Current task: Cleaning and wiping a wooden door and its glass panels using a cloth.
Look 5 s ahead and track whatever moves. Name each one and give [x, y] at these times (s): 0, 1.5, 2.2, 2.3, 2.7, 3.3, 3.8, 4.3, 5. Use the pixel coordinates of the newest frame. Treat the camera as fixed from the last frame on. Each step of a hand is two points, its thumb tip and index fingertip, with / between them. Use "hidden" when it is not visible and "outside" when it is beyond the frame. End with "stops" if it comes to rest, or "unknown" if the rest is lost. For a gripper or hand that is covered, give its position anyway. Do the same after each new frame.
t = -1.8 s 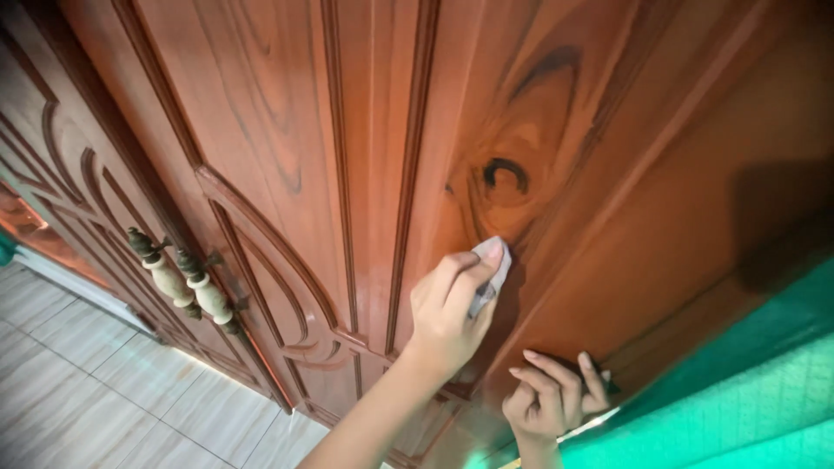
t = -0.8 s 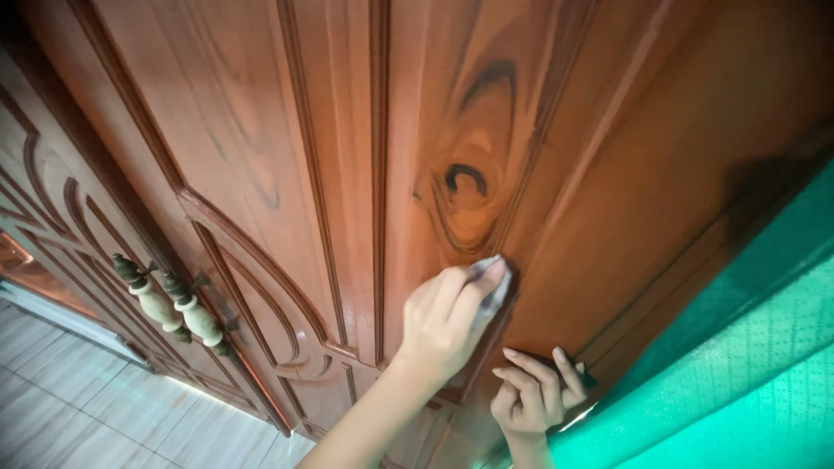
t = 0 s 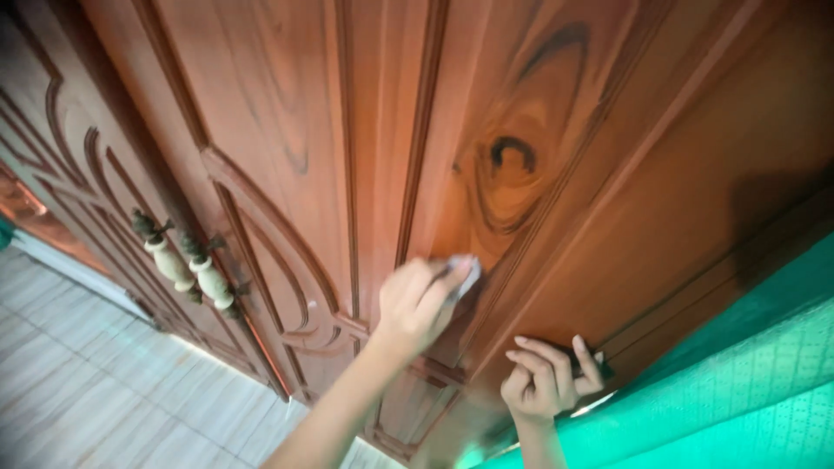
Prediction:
small grey cleaning cloth: [461, 276] outside [544, 33] [502, 160] [450, 275] [417, 338] [430, 378] [367, 351] [355, 356]
left hand: [458, 278]/[462, 264] outside [549, 50]/[555, 12] [511, 169]/[515, 159] [447, 291]/[465, 284] [414, 352]/[425, 349] [429, 389]/[442, 379] [372, 358]/[360, 341] [303, 368]/[331, 360]
right hand: [530, 353]/[512, 355] [521, 346]/[504, 347] [525, 343]/[509, 344] [525, 344]/[509, 349] [528, 356]/[510, 359] [525, 371]/[510, 376] [530, 374]/[513, 381] [536, 378]/[520, 380] [346, 372]/[362, 339]

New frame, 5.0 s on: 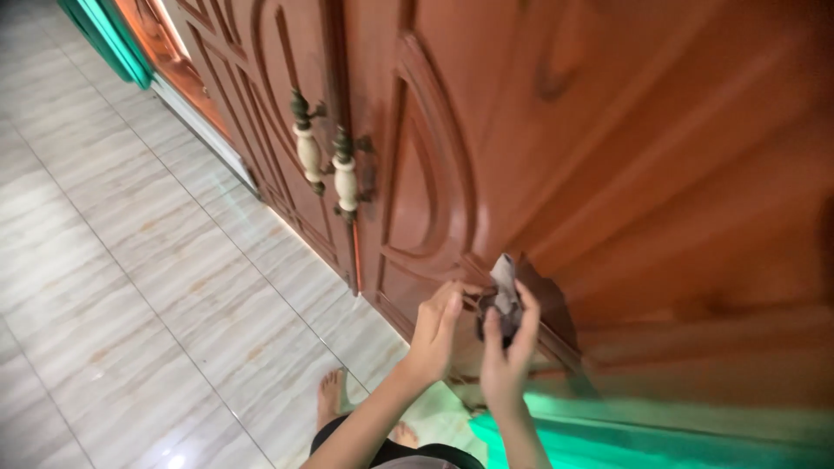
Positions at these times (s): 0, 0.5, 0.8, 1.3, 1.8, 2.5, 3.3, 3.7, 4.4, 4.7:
small grey cleaning cloth: [502, 297] [414, 213] [364, 175] [395, 197] [376, 191] [390, 207] [365, 237] [376, 193] [394, 191] [384, 187]
left hand: [451, 292]/[472, 291] [363, 207]/[351, 175] [387, 213]/[381, 193] [387, 228]/[384, 200] [399, 225]/[389, 198] [388, 235]/[385, 194] [360, 251]/[377, 261] [369, 197]/[365, 165] [383, 183]/[392, 177] [385, 206]/[381, 178]
right hand: [490, 310]/[512, 282] [408, 220]/[424, 198] [361, 186]/[375, 157] [402, 190]/[397, 184] [370, 189]/[373, 164] [387, 193]/[391, 177] [356, 251]/[369, 214] [408, 211]/[413, 183] [395, 214]/[405, 182] [398, 189]/[399, 166]

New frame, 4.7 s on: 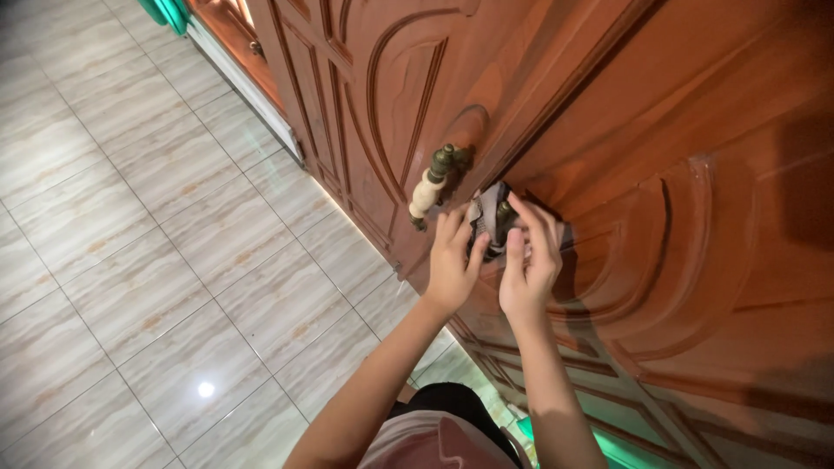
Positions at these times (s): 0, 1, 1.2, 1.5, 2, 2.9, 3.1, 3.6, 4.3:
small grey cleaning cloth: [490, 218] [473, 228] [474, 232] [472, 224] [473, 229] [451, 204] [455, 208] [465, 242] [473, 216]
left hand: [484, 235]/[481, 204] [475, 235]/[466, 215] [465, 254]/[464, 230] [482, 233]/[459, 197] [469, 241]/[467, 203] [460, 209]/[454, 190] [458, 216]/[446, 192] [460, 270]/[457, 232] [453, 218]/[452, 202]
right hand: [516, 227]/[514, 199] [517, 182]/[489, 213] [512, 186]/[474, 207] [503, 199]/[463, 192] [514, 198]/[468, 209] [484, 200]/[462, 181] [486, 198]/[464, 170] [469, 265]/[488, 232] [464, 223]/[492, 191]

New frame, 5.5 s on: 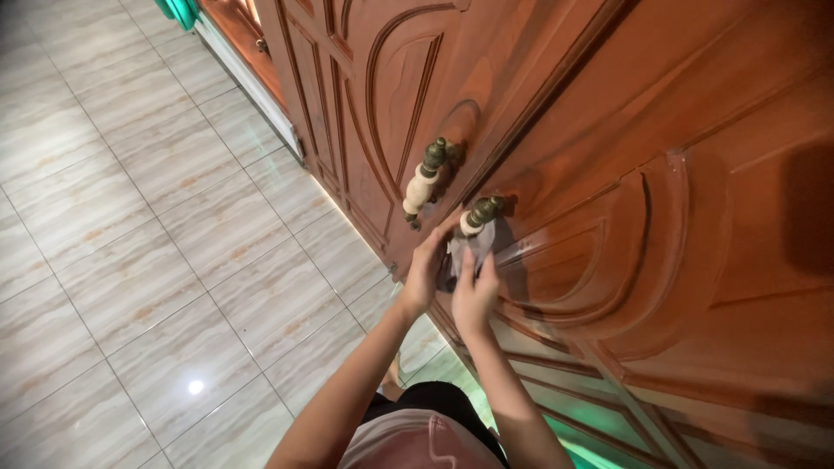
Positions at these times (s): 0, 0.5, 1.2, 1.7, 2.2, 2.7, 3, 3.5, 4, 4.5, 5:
small grey cleaning cloth: [470, 251] [463, 255] [437, 250] [464, 215] [475, 243] [478, 262] [459, 245] [444, 249] [444, 222] [456, 299] [485, 250]
left hand: [436, 229]/[463, 212] [436, 246]/[452, 229] [432, 256]/[434, 254] [454, 216]/[466, 221] [472, 258]/[470, 231] [468, 274]/[474, 256] [449, 257]/[450, 231] [443, 260]/[443, 239] [444, 231]/[442, 226] [449, 279]/[438, 279] [442, 244]/[450, 225]
right hand: [467, 252]/[471, 241] [469, 247]/[480, 231] [451, 293]/[467, 252] [467, 281]/[477, 250] [475, 288]/[486, 257] [474, 289]/[478, 262] [466, 289]/[480, 252] [481, 280]/[485, 253] [482, 283]/[485, 258] [468, 292]/[466, 277] [480, 263]/[482, 254]

